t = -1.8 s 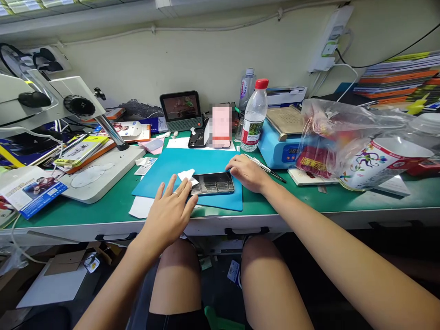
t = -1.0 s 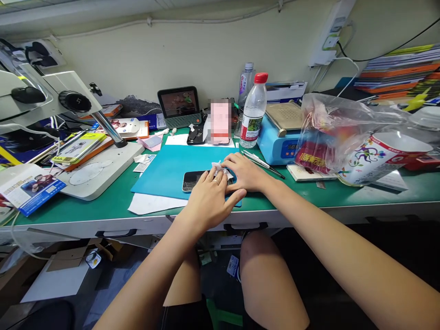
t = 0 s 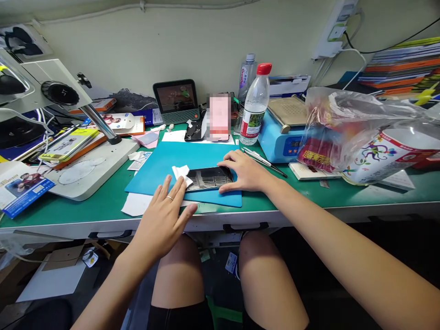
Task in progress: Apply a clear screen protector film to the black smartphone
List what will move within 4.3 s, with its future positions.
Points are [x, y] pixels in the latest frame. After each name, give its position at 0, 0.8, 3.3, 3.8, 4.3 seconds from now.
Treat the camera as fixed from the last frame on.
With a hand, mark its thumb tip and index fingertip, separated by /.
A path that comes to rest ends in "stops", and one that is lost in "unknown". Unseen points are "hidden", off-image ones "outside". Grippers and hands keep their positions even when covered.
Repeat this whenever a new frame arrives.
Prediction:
white cleaning wipe: [181, 175] [207, 162] [185, 175] stops
left hand: [194, 202]/[186, 181] [225, 186]/[215, 169] unknown
right hand: [218, 193]/[216, 166] [219, 192]/[217, 155] [219, 191]/[216, 158] stops

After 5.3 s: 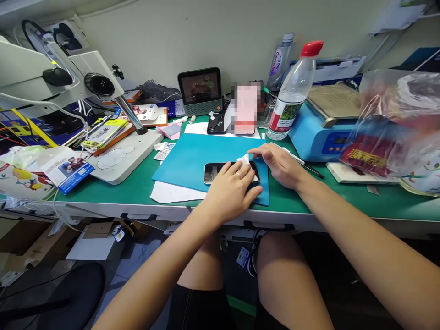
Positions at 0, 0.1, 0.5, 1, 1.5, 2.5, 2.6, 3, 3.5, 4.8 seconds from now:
white cleaning wipe: [245, 162] [250, 161] [218, 161] [194, 162] [192, 172] stops
left hand: [262, 188]/[256, 174] [270, 187]/[260, 172] [226, 180]/[226, 171] [199, 167]/[200, 167] [212, 177]/[201, 169] [211, 188]/[208, 163] [208, 186]/[208, 165] [197, 182]/[203, 163] [210, 183]/[205, 160] [209, 183]/[206, 162]
right hand: [265, 153]/[245, 156] [266, 153]/[246, 157] [257, 156]/[247, 162] [245, 158]/[239, 158] [212, 157]/[206, 164] [209, 159]/[207, 166] stops

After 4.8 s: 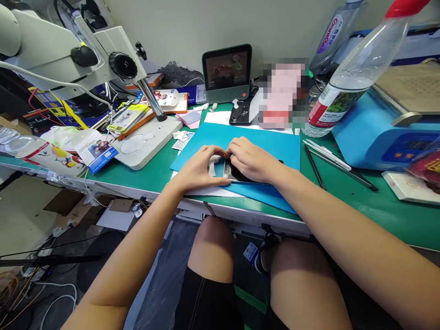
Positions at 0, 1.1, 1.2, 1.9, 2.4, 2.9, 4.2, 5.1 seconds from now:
white cleaning wipe: [212, 166] [212, 166] [212, 166] [212, 166] [212, 166] [212, 166] [212, 166] [246, 173]
clear screen protector: [241, 173] [241, 173] [241, 173] [246, 172] [253, 171] [253, 170] [252, 149] [253, 153]
left hand: [230, 181]/[227, 159] [231, 182]/[228, 156] [231, 182]/[228, 156] [232, 182]/[229, 156] [232, 182]/[229, 158] [234, 182]/[229, 158] [228, 141]/[229, 145] [248, 177]/[248, 174]
right hand: [231, 156]/[227, 163] [227, 153]/[230, 162] [228, 153]/[229, 161] [234, 150]/[228, 161] [248, 135]/[232, 148] [274, 165]/[266, 155] [298, 137]/[279, 153] [291, 135]/[280, 145]

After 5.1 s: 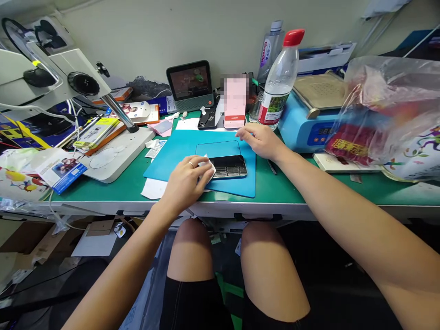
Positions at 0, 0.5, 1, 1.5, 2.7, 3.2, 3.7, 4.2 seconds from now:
white cleaning wipe: [209, 167] [242, 167] [202, 173] [200, 174] [250, 164] [210, 166] [215, 176] [250, 172]
left hand: [211, 170]/[214, 168] [259, 182]/[244, 161] [211, 184]/[204, 168] [207, 182]/[202, 169] [263, 171]/[248, 156] [212, 173]/[205, 161] [222, 187]/[214, 169] [270, 190]/[251, 163]
right hand: [237, 130]/[236, 140] [235, 137]/[236, 143] [232, 179]/[227, 155] [236, 179]/[239, 163] [248, 170]/[241, 156] [237, 176]/[241, 160] [235, 180]/[240, 159] [246, 178]/[243, 157]

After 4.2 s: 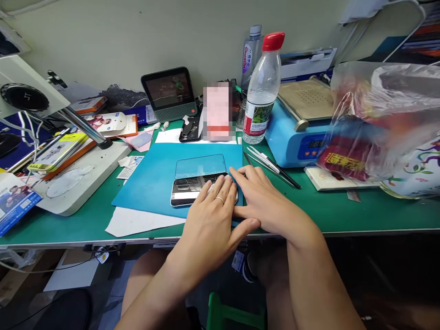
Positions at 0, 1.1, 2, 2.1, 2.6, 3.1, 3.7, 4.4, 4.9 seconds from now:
white cleaning wipe: [234, 195] [171, 195] [198, 196] [202, 195] [223, 189] [209, 188] [182, 184] [190, 185] [211, 181]
left hand: [258, 219]/[237, 182] [177, 209]/[176, 184] [209, 207]/[207, 189] [218, 208]/[214, 188] [247, 211]/[234, 180] [214, 201]/[202, 170] [217, 207]/[198, 177] [243, 217]/[207, 178] [261, 223]/[240, 181]
right hand: [231, 200]/[227, 173] [214, 195]/[225, 174] [216, 198]/[225, 176] [218, 199]/[225, 179] [226, 198]/[225, 179] [218, 205]/[225, 179] [217, 205]/[224, 175] [217, 202]/[226, 163] [227, 198]/[224, 162]

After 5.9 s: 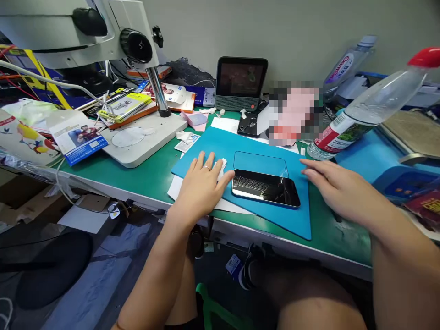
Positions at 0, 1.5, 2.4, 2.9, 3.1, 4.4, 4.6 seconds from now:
white cleaning wipe: [221, 169] [237, 173] [237, 173] hidden hidden hidden hidden
clear screen protector: [261, 164] [264, 163] [261, 168] [264, 178] [264, 183] stops
left hand: [231, 173]/[221, 161] [263, 172]/[238, 140] [233, 169]/[237, 156] [242, 163]/[248, 160] [249, 166]/[249, 163] [253, 183]/[255, 170] [253, 186]/[253, 168]
right hand: [302, 169]/[294, 162] [288, 146]/[281, 157] [288, 160]/[285, 169] [286, 173]/[284, 175] [285, 180]/[282, 179] [278, 200]/[262, 167] [278, 200]/[262, 166]

